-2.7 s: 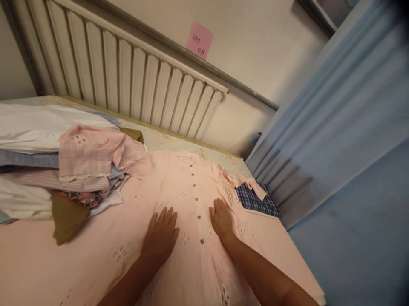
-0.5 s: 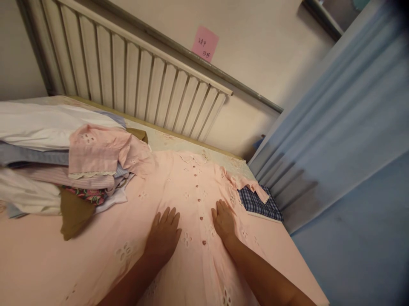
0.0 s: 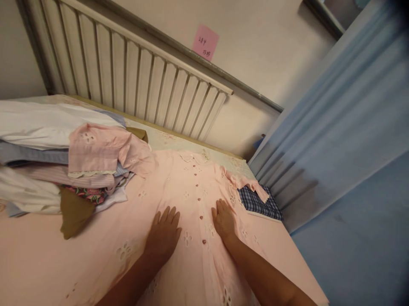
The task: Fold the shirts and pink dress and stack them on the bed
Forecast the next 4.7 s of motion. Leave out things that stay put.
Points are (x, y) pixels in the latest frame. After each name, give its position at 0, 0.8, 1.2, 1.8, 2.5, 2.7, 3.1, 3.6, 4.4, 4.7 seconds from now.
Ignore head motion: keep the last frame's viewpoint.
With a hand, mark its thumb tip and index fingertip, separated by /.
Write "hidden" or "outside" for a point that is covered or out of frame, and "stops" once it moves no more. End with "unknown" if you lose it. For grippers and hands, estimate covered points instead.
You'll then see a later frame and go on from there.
left hand: (177, 226)/(180, 214) (177, 226)/(180, 214) (177, 226)/(179, 214) (177, 227)/(180, 214) (177, 226)/(180, 214) (177, 227)/(180, 214) (178, 227)/(180, 214) (179, 227)/(181, 214) (198, 289)/(196, 263) outside/(216, 288)
right hand: (215, 209)/(216, 202) (215, 209)/(217, 202) (215, 209)/(217, 202) (215, 209)/(216, 201) (215, 209)/(217, 202) (215, 209)/(217, 202) (215, 209)/(217, 201) (215, 220)/(214, 210) (228, 258)/(223, 243) (228, 258)/(224, 244)

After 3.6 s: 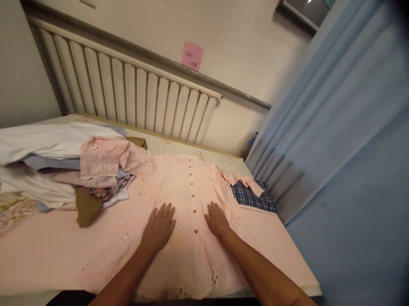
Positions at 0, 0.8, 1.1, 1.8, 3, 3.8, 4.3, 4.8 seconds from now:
left hand: (173, 219)/(176, 208) (189, 268)/(188, 248) (198, 299)/(204, 268) (186, 256)/(187, 260) (175, 245)/(174, 249) stops
right hand: (208, 214)/(208, 205) (217, 244)/(213, 232) (217, 245)/(214, 233) (218, 245)/(214, 233) (212, 283)/(206, 285) (206, 288)/(198, 288) (196, 302)/(196, 296) (195, 281)/(192, 257)

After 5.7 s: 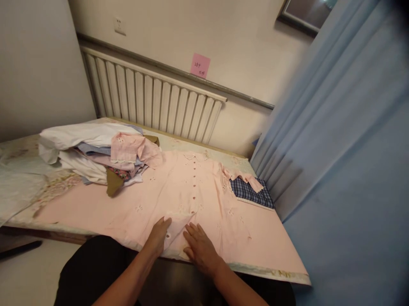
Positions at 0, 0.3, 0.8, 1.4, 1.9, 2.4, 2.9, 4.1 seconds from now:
left hand: (175, 217)/(174, 219) (174, 218)/(174, 218) (174, 218)/(175, 219) (191, 242)/(190, 245) (183, 236)/(178, 241) (178, 228)/(171, 235) (178, 228)/(170, 235) (186, 237)/(190, 237)
right hand: (187, 249)/(183, 232) (189, 240)/(187, 225) (190, 251)/(188, 232) (193, 269)/(188, 245) (198, 267)/(189, 247) (187, 257)/(187, 251) (188, 251)/(188, 255) (189, 264)/(182, 251)

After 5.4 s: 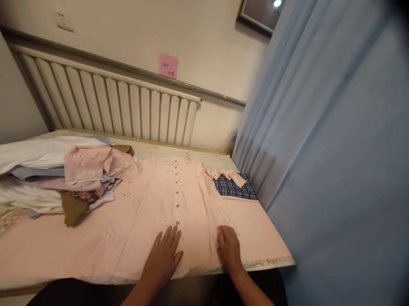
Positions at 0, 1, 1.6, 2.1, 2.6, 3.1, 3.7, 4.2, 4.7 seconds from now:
left hand: (180, 250)/(182, 232) (179, 250)/(182, 232) (178, 253)/(181, 233) (161, 253)/(167, 244) (85, 245)/(82, 249) (77, 248)/(77, 253) (106, 238)/(110, 232) (144, 241)/(145, 226) unknown
right hand: (223, 233)/(219, 228) (238, 224)/(236, 226) (194, 233)/(189, 223) (173, 240)/(167, 232) stops

